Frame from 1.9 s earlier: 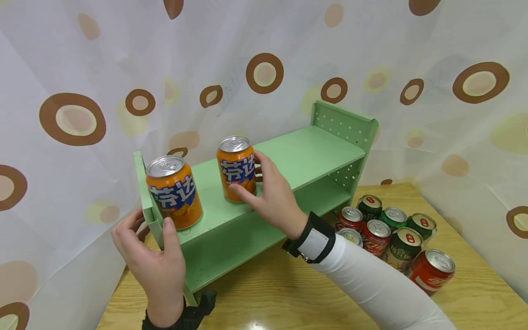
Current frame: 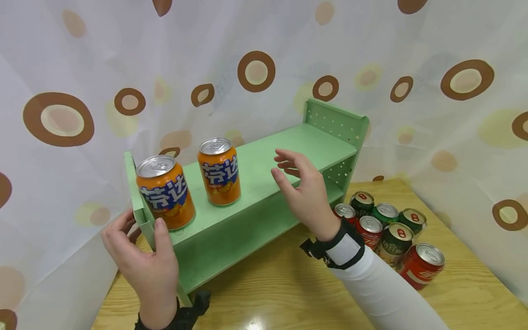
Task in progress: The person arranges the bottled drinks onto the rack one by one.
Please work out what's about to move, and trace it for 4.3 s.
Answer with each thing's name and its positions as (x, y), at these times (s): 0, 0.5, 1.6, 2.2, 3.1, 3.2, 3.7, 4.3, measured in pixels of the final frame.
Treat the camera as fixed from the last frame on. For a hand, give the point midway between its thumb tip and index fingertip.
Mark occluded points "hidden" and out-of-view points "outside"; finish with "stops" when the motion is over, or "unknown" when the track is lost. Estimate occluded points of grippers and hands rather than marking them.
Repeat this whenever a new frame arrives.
right hand: (280, 161) (311, 176) (340, 217) (342, 225) (340, 233) (341, 234) (341, 236) (343, 230)

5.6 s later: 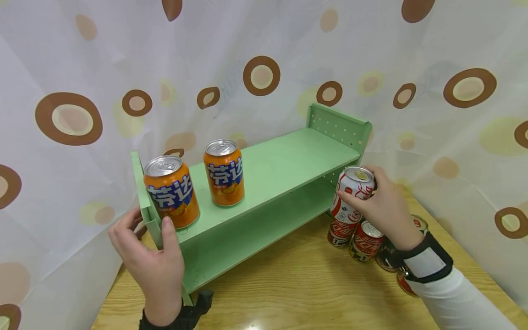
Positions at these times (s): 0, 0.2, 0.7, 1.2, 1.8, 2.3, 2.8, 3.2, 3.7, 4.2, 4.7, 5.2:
white Coca-Cola can: (351, 195) (351, 188) (345, 170) (334, 153) (311, 147) (301, 147) (296, 149) stops
right hand: (352, 180) (351, 173) (344, 155) (332, 138) (311, 133) (302, 134) (297, 136) (297, 136) (301, 143) stops

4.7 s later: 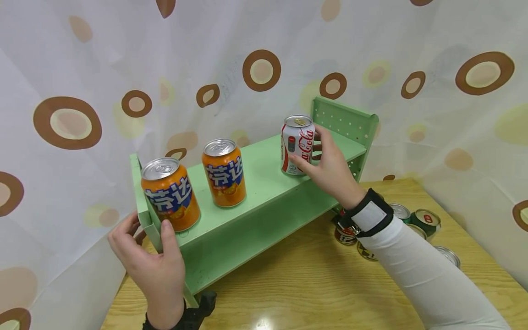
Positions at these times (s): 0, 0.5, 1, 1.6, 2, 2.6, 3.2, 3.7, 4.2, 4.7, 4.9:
white Coca-Cola can: (297, 147) (296, 145) (295, 146) (287, 148) (283, 150) (276, 153) (272, 156) stops
right hand: (305, 142) (304, 142) (303, 143) (295, 146) (292, 148) (285, 151) (281, 153) (278, 154) (277, 155) (289, 154) (304, 153)

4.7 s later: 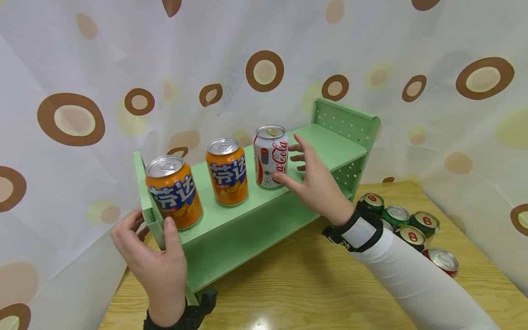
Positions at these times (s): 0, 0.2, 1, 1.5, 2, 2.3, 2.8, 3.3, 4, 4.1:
red Coca-Cola can: (441, 263) (441, 263) (441, 263) (441, 263) (441, 263) (441, 263) (432, 273) stops
right hand: (291, 154) (306, 154) (368, 173) (396, 197) (423, 218) (430, 228) (429, 242) (426, 251) stops

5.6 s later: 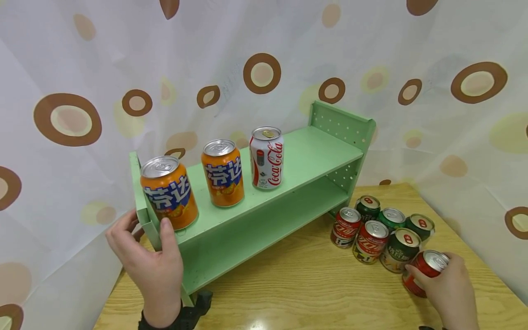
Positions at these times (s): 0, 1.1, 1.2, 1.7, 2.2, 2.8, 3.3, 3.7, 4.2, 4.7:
red Coca-Cola can: (425, 273) (437, 257) (441, 253) (443, 220) (429, 183) (398, 158) (370, 145) (349, 145) (334, 148) (331, 147)
right hand: (426, 257) (441, 239) (445, 235) (447, 202) (431, 164) (398, 139) (368, 128) (347, 128) (333, 131) (330, 130)

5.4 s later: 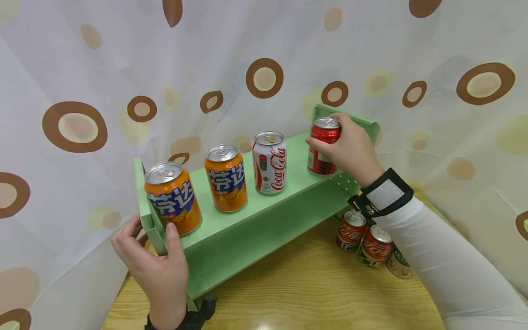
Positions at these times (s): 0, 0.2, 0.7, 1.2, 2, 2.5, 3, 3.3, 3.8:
right hand: (324, 130) (323, 129) (325, 127) (326, 145) (325, 146) (325, 147) (323, 148) (323, 148) (336, 139)

